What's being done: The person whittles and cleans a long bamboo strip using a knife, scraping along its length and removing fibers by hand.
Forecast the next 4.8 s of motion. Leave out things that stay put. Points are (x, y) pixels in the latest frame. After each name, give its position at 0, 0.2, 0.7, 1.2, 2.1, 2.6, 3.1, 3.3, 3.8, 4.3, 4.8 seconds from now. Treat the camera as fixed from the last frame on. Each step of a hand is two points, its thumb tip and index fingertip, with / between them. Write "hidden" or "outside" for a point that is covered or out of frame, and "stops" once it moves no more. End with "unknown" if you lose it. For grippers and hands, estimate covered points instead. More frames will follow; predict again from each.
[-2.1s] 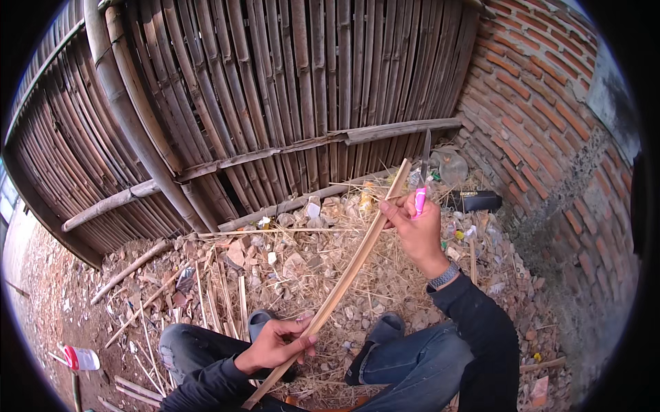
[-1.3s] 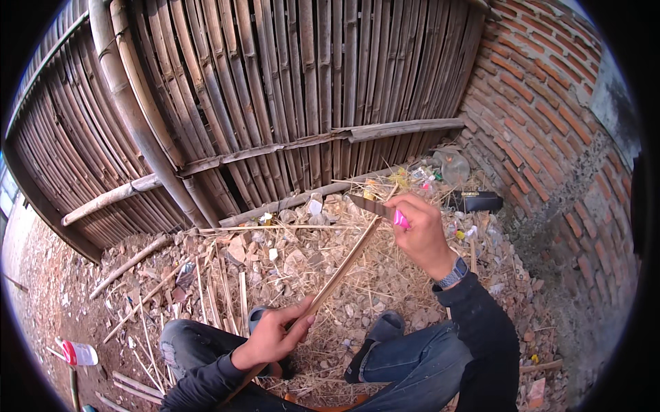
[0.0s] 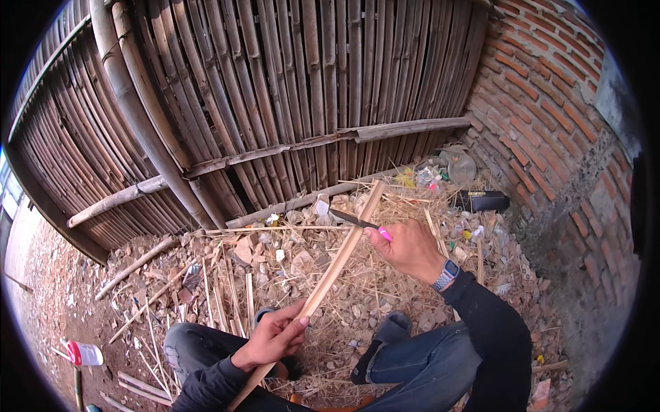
long flat bamboo strip: (322, 289) (316, 292) (330, 293) (317, 292) (326, 296) (336, 301) (331, 299) (330, 298) (326, 299) (331, 302) (334, 306)
knife with pink handle: (377, 229) (372, 231) (412, 203) (353, 270) (428, 197) (385, 222) (371, 240) (364, 242) (433, 191) (417, 204) (412, 204)
left hand: (306, 320)/(314, 298) (301, 323)/(310, 302) (305, 327)/(316, 310) (300, 323)/(311, 306) (308, 329)/(317, 312) (322, 329)/(328, 312) (316, 327)/(317, 311) (316, 328)/(316, 312) (312, 328)/(312, 312) (316, 329)/(317, 313) (323, 336)/(322, 321)
right hand: (368, 233)/(390, 246) (364, 238)/(389, 252) (398, 214)/(415, 230) (351, 266)/(379, 280) (409, 202)/(417, 225) (368, 242)/(389, 246) (354, 262)/(358, 257) (352, 260)/(358, 259) (417, 206)/(424, 211) (390, 224)/(395, 217) (387, 222)/(412, 231)

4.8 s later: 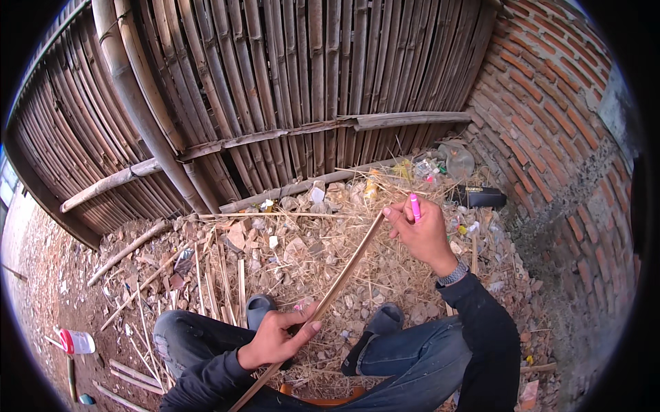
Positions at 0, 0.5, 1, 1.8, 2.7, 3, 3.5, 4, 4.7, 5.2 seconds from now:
long flat bamboo strip: (329, 297) (310, 287) (311, 295) (319, 297) (325, 299) (306, 291) (308, 293) (302, 292) (323, 284) (359, 249)
knife with pink handle: (412, 194) (316, 303) (421, 191) (393, 208) (391, 203) (340, 248) (369, 200) (352, 212) (375, 199) (439, 172)
left hand: (316, 326)/(316, 311) (301, 312)/(306, 312) (301, 322)/(310, 316) (301, 315)/(308, 326) (300, 313)/(315, 326) (290, 300)/(310, 315) (291, 305)/(307, 319) (291, 302)/(300, 315) (303, 314)/(317, 318) (295, 306)/(311, 308)
right hand: (386, 211)/(411, 221) (312, 314)/(340, 311) (413, 192)/(423, 211) (371, 217)/(378, 219) (391, 209)/(388, 179) (350, 260)/(334, 231) (371, 212)/(364, 182) (357, 222)/(349, 196) (363, 210)/(366, 179) (438, 180)/(443, 161)

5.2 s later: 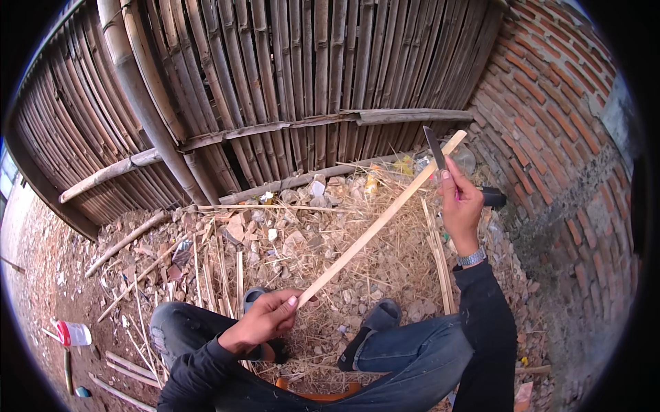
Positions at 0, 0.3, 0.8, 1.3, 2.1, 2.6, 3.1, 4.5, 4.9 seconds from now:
long flat bamboo strip: (361, 243) (359, 235) (327, 235) (334, 241) (325, 229) (325, 235) (335, 229) (171, 259) (279, 267)
knife with pink handle: (442, 169) (429, 174) (354, 195) (319, 260) (320, 245) (327, 250) (385, 187) (321, 271) (369, 231)
left hand: (294, 299)/(310, 301) (295, 298)/(312, 299) (279, 290)/(303, 291) (283, 297)/(309, 298) (276, 292)/(303, 292) (283, 287)/(305, 294) (289, 294)/(303, 288) (272, 282)/(281, 283) (274, 275)/(270, 250)
right hand: (441, 176)/(447, 158) (435, 179)/(438, 160) (363, 208)/(355, 183) (336, 262)/(325, 239) (330, 252)/(317, 232) (334, 258)/(322, 239) (387, 194)/(387, 172) (318, 294)/(320, 279) (384, 234)/(378, 233)

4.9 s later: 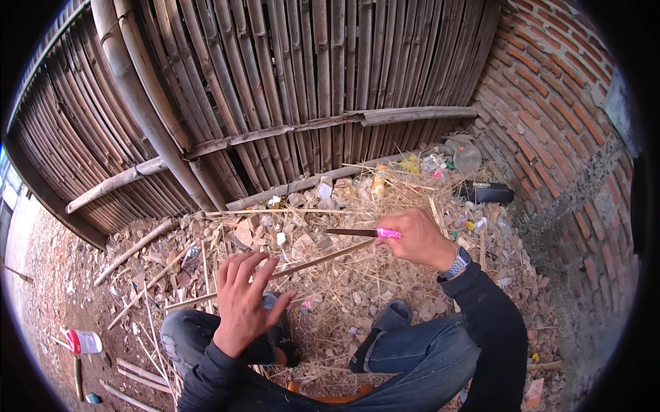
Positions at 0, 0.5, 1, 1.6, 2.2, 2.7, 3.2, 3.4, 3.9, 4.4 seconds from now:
long flat bamboo strip: (287, 272) (272, 208) (303, 240) (301, 240) (348, 331) (356, 335) (346, 341) (343, 336) (332, 339) (315, 340)
knife with pink handle: (376, 233) (420, 182) (339, 237) (384, 173) (401, 304) (364, 362) (436, 261) (374, 322) hidden hidden
left hand: (282, 281)/(277, 256) (239, 249)/(238, 246) (272, 281)/(272, 294) (263, 272)/(269, 296) (317, 364)/(327, 380) (333, 359)/(339, 374) (325, 358)/(331, 371) (320, 359)/(327, 373) (296, 380)/(300, 393) (287, 372)/(292, 383)
right hand: (391, 236)/(385, 235) (396, 192)/(410, 208) (332, 244)/(355, 255) (376, 173)/(386, 195) (412, 293)/(406, 318) (351, 374)/(377, 372) (429, 262)/(441, 276) (373, 319)/(392, 315) (465, 274)/(463, 291) (409, 362)/(406, 374)

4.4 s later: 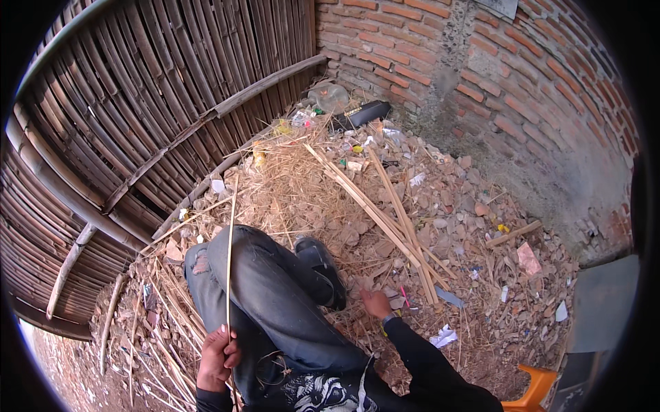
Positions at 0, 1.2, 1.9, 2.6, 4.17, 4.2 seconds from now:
long flat bamboo strip: (228, 288) (213, 303) (199, 296) (224, 277) (241, 278) (241, 277)
knife with pink handle: hidden (324, 250) (97, 406) (232, 216) (247, 267) (244, 252)
left hand: (222, 326)/(232, 336) (212, 326)/(226, 332) (204, 333)/(215, 332) (226, 314)/(241, 312) (238, 306)/(253, 300) (238, 306)/(253, 300)
right hand: (360, 288)/(369, 301) (309, 250)/(321, 265) (120, 359)/(123, 361) (215, 219)/(241, 223) (239, 264)/(266, 265) (238, 255)/(264, 257)

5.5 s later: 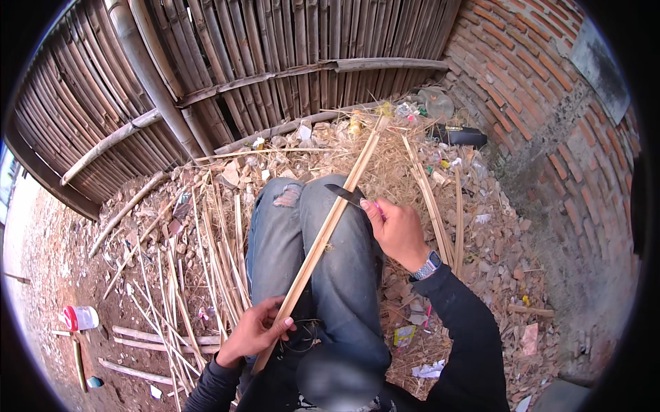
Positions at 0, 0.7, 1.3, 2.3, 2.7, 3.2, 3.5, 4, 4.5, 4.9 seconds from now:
long flat bamboo strip: (322, 239) (327, 227) (332, 223) (327, 226) (330, 222) (339, 217) (340, 219) (342, 209) (343, 209) (349, 201)
knife with pink handle: (366, 204) (350, 223) (386, 153) (387, 135) (331, 245) (389, 141) (358, 200) (357, 208) (367, 175) (348, 268)
left hand: (290, 319)/(292, 307) (280, 306)/(289, 318) (282, 311)/(290, 318) (279, 319)/(278, 330) (285, 306)/(282, 315) (298, 294)/(306, 311) (307, 289)/(313, 307) (314, 284)/(320, 298) (316, 286)/(320, 300) (317, 276)/(324, 292)
right hand: (363, 205)/(379, 218) (350, 224)/(364, 240) (386, 152)/(394, 171) (386, 132)/(394, 149) (330, 249)/(350, 259) (391, 143)/(398, 162) (360, 202)/(373, 219) (359, 209)/(374, 225) (366, 173)/(374, 193) (353, 271)/(368, 281)

